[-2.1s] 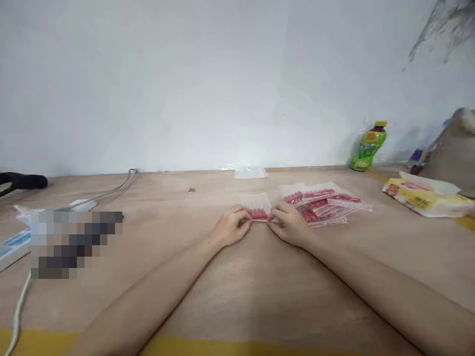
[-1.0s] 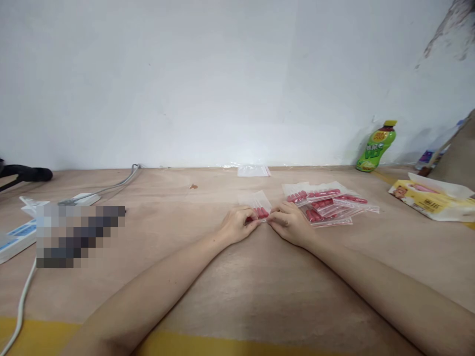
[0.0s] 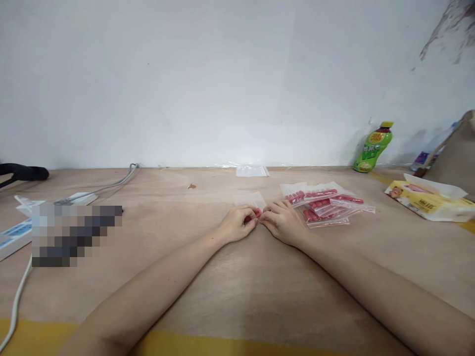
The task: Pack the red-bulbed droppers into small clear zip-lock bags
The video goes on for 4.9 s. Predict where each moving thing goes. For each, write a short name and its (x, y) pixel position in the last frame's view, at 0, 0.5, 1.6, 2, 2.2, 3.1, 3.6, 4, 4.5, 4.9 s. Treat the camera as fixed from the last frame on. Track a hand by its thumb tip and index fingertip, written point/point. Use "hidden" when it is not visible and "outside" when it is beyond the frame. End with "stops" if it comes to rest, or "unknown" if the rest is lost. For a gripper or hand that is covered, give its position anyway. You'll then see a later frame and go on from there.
clear zip-lock bag: (251, 203) (248, 203) (252, 208) (254, 216) stops
left hand: (256, 220)/(257, 225) (253, 217)/(255, 223) (251, 211)/(251, 206) (252, 212)/(252, 204) (256, 218)/(254, 204) stops
right hand: (262, 219)/(262, 221) (260, 220)/(258, 224) (264, 219)/(265, 200) (265, 217)/(263, 209) (266, 217)/(261, 214) (261, 226)/(256, 211) (262, 227)/(257, 215) (261, 226)/(258, 213) (259, 219)/(257, 215) (263, 210)/(259, 208)

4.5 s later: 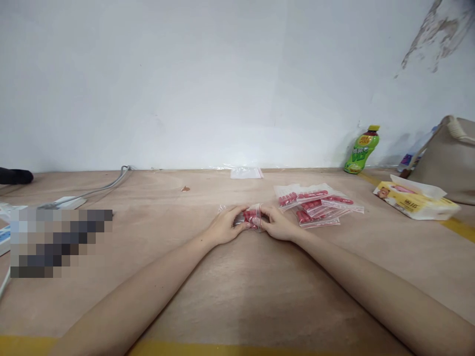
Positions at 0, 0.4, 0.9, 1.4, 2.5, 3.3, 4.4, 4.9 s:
clear zip-lock bag: (247, 217) (247, 216) (226, 210) (222, 211) (223, 219) (224, 223) (225, 220) (199, 213)
pair of red-bulbed droppers: hidden (255, 210) (274, 196) (260, 210) (273, 208) stops
bunch of three red-bulbed droppers: hidden hidden hidden hidden (228, 222) (237, 224) (244, 214) (259, 191)
left hand: (250, 224)/(251, 207) (249, 223)/(250, 207) (230, 216)/(227, 207) (225, 218)/(223, 208) (226, 227)/(231, 208) (230, 237)/(236, 212) (230, 229)/(230, 206) (208, 218)/(200, 219)
right hand: (253, 221)/(251, 217) (257, 212)/(253, 210) (274, 201)/(271, 194) (262, 215)/(256, 213) (232, 231)/(234, 219) (238, 230)/(235, 224) (247, 216)/(242, 216) (255, 192)/(253, 191)

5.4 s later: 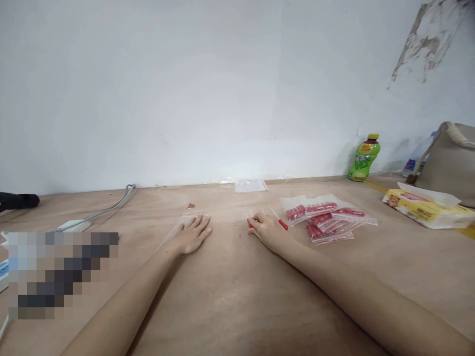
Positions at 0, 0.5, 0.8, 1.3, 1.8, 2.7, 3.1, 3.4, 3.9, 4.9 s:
clear zip-lock bag: (319, 203) (319, 203) (319, 203) (319, 203) (319, 203) (319, 203) (319, 203) (324, 203) (300, 182) (235, 267)
pair of red-bulbed droppers: (283, 223) (283, 223) (273, 226) (267, 221) (260, 221) stops
left hand: (209, 229)/(208, 219) (249, 240)/(241, 215) (260, 232)/(256, 213) (247, 220)/(253, 221) (248, 229)/(251, 212) (259, 230)/(260, 219) (254, 227)/(258, 223) (256, 232)/(255, 216) (253, 226)/(242, 202) (242, 249)/(251, 250)
right hand: (248, 230)/(250, 228) (270, 216)/(271, 217) (282, 227)/(282, 223) (272, 211)/(271, 211) (262, 221)/(264, 219) (262, 227)/(258, 223) (264, 227)/(259, 226) (290, 215)/(287, 211) (304, 184)/(307, 184) (263, 250)/(259, 252)

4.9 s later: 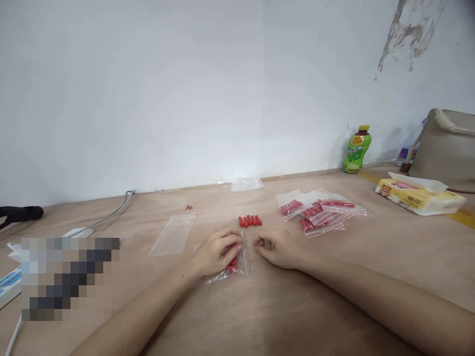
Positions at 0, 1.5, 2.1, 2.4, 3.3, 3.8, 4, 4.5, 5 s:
pair of red-bulbed droppers: hidden hidden hidden hidden hidden hidden (236, 245) (243, 244) (282, 194)
left hand: (238, 246)/(246, 246) (241, 243)/(247, 249) (241, 245)/(245, 257) (238, 242)/(244, 253) (235, 270)/(233, 234) stops
right hand: (259, 246)/(255, 248) (255, 251)/(254, 257) (253, 250)/(255, 259) (252, 251)/(251, 257) (245, 252)/(247, 256) (239, 256)/(236, 249) (240, 250)/(234, 248) (243, 249)/(241, 245) (279, 196)/(277, 195)

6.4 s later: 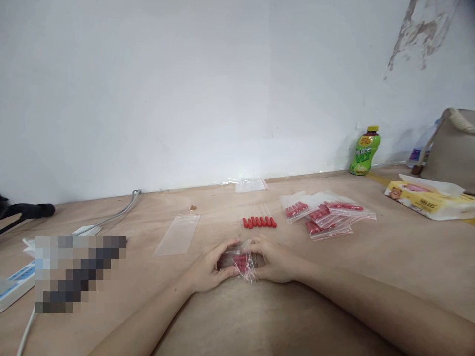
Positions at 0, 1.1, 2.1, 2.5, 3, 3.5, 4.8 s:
clear zip-lock bag: (240, 262) (236, 260) (202, 266) (184, 238) (180, 239) stops
clear zip-lock bag: (295, 208) (295, 208) (295, 208) (295, 208) (295, 208) (295, 205) (288, 256)
bunch of three red-bulbed droppers: (242, 263) (258, 251) (238, 223) (231, 224) (237, 224) stops
left hand: (237, 270)/(239, 242) (233, 279)/(239, 243) (199, 236)/(193, 242) (180, 224)/(179, 222) (229, 214)/(230, 216) (235, 217)/(233, 225) (229, 215)/(227, 212)
right hand: (246, 280)/(242, 265) (260, 259)/(254, 246) (235, 229)/(234, 229) (232, 230)/(233, 227) (266, 241)/(259, 234) (296, 220)/(294, 215) (264, 256)/(260, 259)

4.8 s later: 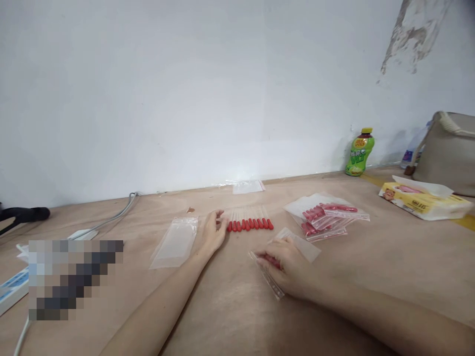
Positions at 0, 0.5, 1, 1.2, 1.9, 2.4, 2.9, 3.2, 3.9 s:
clear zip-lock bag: (284, 259) (276, 260) (274, 259) (279, 268) (277, 269) (277, 270) (277, 270) (274, 270) (271, 261)
left hand: (226, 217)/(225, 214) (260, 260)/(255, 263) (257, 254)/(247, 240) (256, 256)/(246, 240) (253, 250)/(247, 235) (252, 256)/(245, 233) (250, 255)/(245, 235) (250, 248)/(254, 253) (241, 249)/(241, 255)
right hand: (261, 258)/(257, 261) (270, 283)/(256, 251) (261, 253)/(260, 242) (259, 246)/(252, 245) (257, 247)/(256, 252) (258, 247)/(256, 253) (259, 251)/(251, 256) (258, 245)/(252, 250) (262, 242)/(253, 236)

